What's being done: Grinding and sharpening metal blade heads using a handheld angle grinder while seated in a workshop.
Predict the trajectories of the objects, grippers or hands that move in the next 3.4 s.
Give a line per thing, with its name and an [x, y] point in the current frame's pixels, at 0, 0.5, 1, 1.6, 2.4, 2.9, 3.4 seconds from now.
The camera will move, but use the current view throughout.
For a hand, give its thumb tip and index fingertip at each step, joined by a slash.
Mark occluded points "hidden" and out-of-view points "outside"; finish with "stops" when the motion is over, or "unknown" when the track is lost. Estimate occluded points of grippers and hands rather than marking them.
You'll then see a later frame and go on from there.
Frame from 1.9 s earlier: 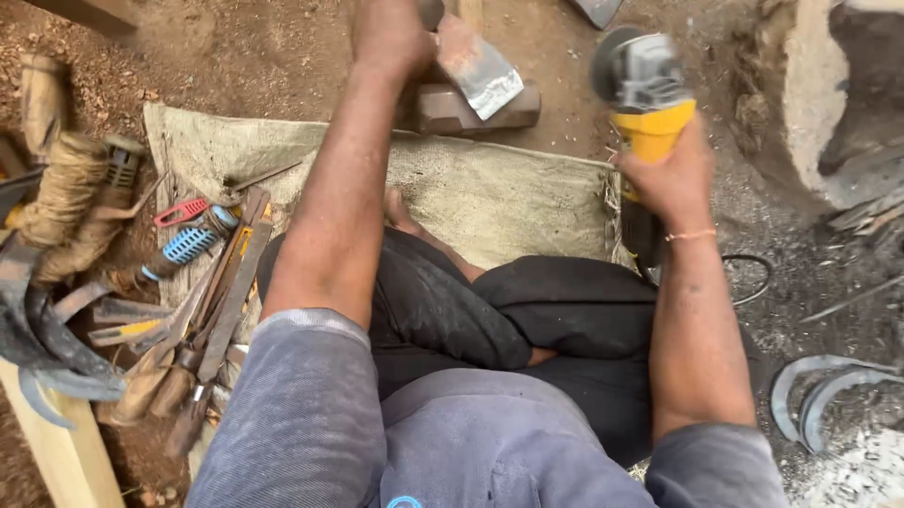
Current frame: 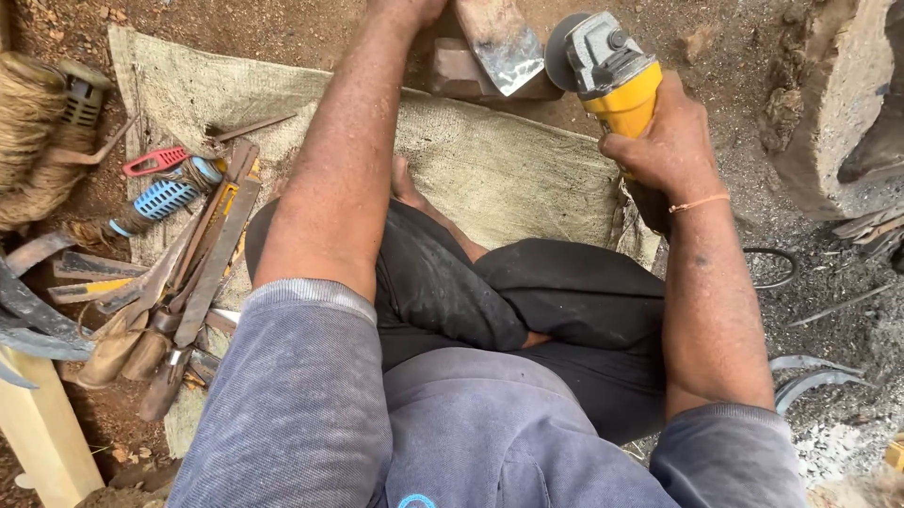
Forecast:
yellow angle grinder: [623, 102] [616, 103] [614, 101] [606, 99] [616, 78] [588, 105] [576, 99]
right hand: [613, 142]/[642, 85] [607, 144]/[644, 81] [608, 148]/[643, 89] [601, 151]/[638, 90] [606, 130]/[647, 75] [593, 158]/[623, 95] [576, 154]/[604, 86]

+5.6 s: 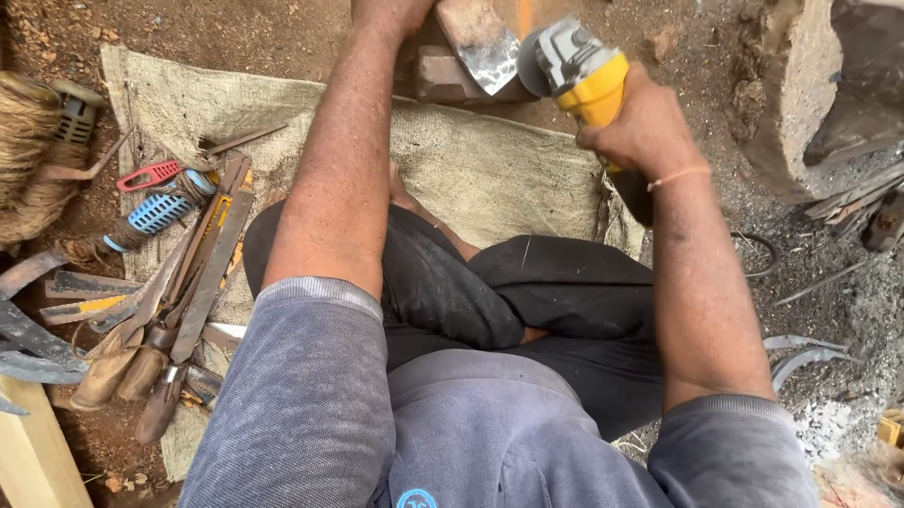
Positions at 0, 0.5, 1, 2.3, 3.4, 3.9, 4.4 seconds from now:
yellow angle grinder: [593, 90] [596, 89] [585, 97] [583, 101] [595, 88] [587, 107] [577, 120]
right hand: [585, 141]/[611, 87] [587, 138]/[615, 78] [587, 148]/[616, 82] [576, 149]/[606, 91] [590, 131]/[616, 77] [582, 153]/[609, 99] [574, 164]/[598, 106]

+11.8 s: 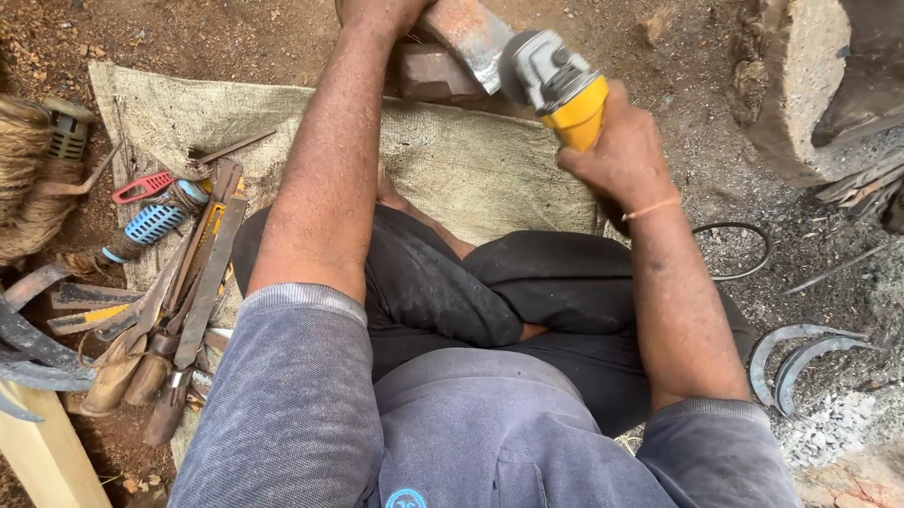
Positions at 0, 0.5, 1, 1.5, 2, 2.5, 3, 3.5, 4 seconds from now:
yellow angle grinder: [576, 113] [563, 121] [574, 105] [602, 81] [638, 59] [621, 73] [606, 84] [595, 67] [591, 61]
curved metal blade head: hidden [461, 23] [460, 21] [463, 37] [462, 14] outside [447, 18] [458, 22] [457, 26]
right hand: [567, 154]/[600, 94] [557, 159]/[581, 98] [565, 146]/[598, 86] [590, 121]/[626, 76] [610, 91]/[653, 47] [598, 106]/[636, 56] [592, 118]/[620, 65] [588, 112]/[614, 51] [588, 104]/[618, 45]

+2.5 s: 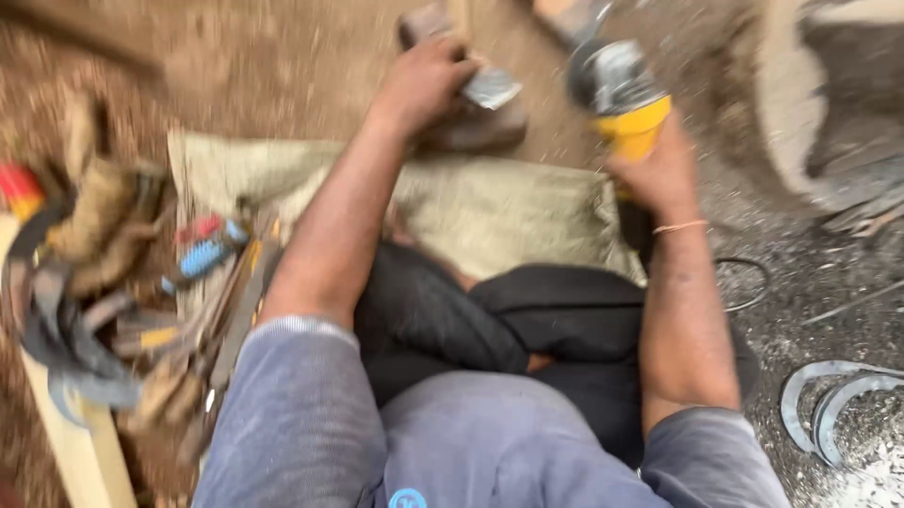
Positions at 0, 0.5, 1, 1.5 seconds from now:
yellow angle grinder: [631, 127] [617, 137] [606, 123] [601, 117]
curved metal blade head: [463, 68] [473, 85] [483, 88] [482, 91]
left hand: [455, 106]/[475, 68] [422, 55]/[417, 57] [429, 52]/[422, 60] [430, 54]/[424, 62]
right hand: [611, 156]/[644, 111] [605, 168]/[628, 120] [601, 162]/[623, 108] [600, 155]/[625, 103]

